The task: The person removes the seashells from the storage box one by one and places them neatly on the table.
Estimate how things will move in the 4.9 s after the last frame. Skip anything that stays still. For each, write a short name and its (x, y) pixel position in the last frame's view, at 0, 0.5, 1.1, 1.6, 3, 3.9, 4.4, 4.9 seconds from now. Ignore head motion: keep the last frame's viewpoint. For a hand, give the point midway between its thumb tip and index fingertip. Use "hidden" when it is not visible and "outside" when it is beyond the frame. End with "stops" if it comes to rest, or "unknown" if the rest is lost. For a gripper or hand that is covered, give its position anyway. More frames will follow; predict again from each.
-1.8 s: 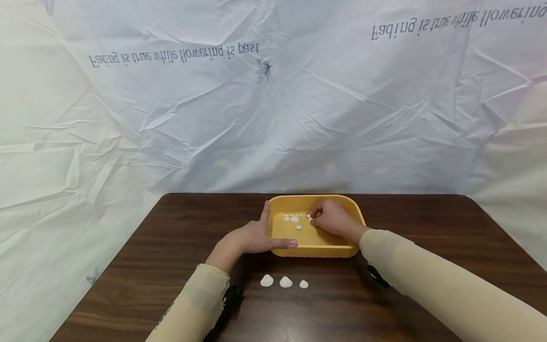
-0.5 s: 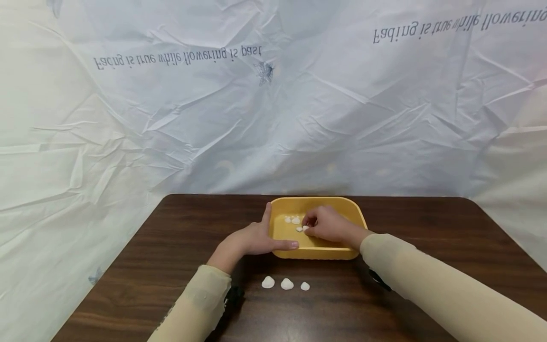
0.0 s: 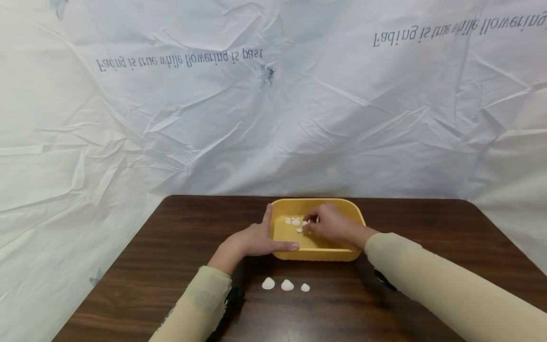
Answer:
medium white seashell: (305, 224) (314, 228) (318, 276) (320, 285) stops
right hand: (305, 229) (314, 235) (318, 284) (318, 292) (317, 291) (289, 210) (296, 215) (295, 223)

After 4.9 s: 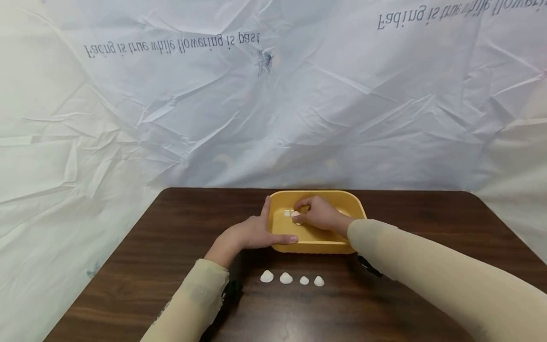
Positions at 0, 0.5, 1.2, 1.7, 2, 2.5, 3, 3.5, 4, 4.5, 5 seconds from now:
large white seashell: (296, 215) (295, 215) (293, 217) (293, 217) (294, 215) (293, 214) (293, 214) (294, 212) (313, 202) (310, 217) (295, 213)
right hand: (294, 215) (296, 218) (295, 220) (295, 221) (296, 220) (295, 219) (298, 222) (298, 217) (316, 207) (337, 221) (319, 209)

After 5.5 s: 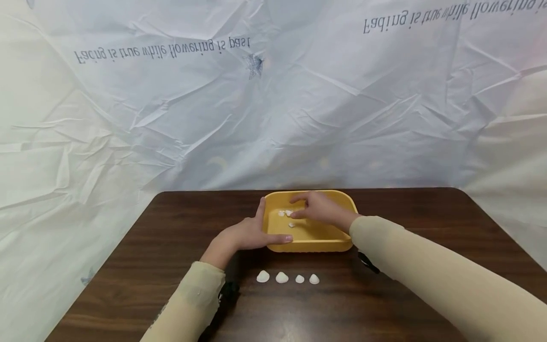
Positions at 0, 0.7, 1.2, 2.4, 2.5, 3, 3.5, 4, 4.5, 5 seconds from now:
large white seashell: (289, 213) (289, 213) (295, 214) (292, 219) (292, 219) (292, 219) (293, 219) (310, 211) (326, 251) (331, 276)
right hand: (291, 211) (289, 218) (295, 221) (292, 222) (292, 222) (293, 222) (294, 224) (310, 217) (327, 260) (330, 282)

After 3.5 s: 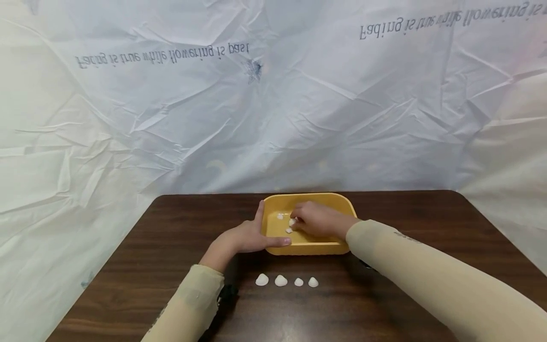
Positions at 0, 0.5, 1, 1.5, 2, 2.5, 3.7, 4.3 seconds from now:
large white seashell: (292, 222) (309, 214) (325, 253) (329, 278) stops
right hand: (293, 227) (308, 220) (326, 263) (329, 285) stops

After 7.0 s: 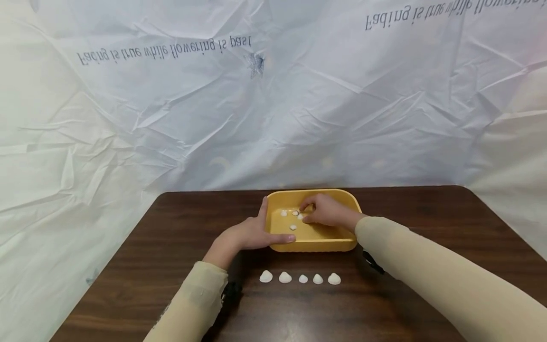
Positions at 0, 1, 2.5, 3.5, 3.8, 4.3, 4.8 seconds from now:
small white seashell: (301, 217) (299, 221) (311, 205) (354, 275) (354, 278) stops
right hand: (303, 218) (300, 223) (311, 209) (356, 281) (353, 282) (351, 284) (339, 261)

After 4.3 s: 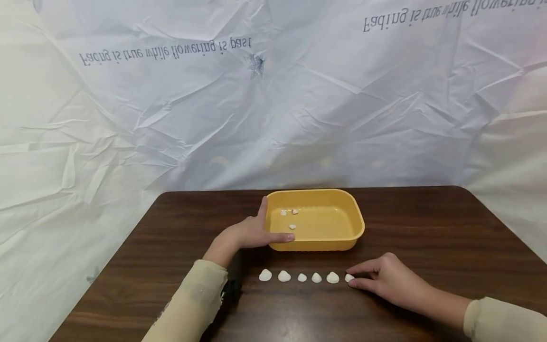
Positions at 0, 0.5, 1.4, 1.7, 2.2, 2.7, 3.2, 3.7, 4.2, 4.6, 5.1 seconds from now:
right hand: (349, 282) (337, 259) (292, 222) (291, 225) (291, 229) stops

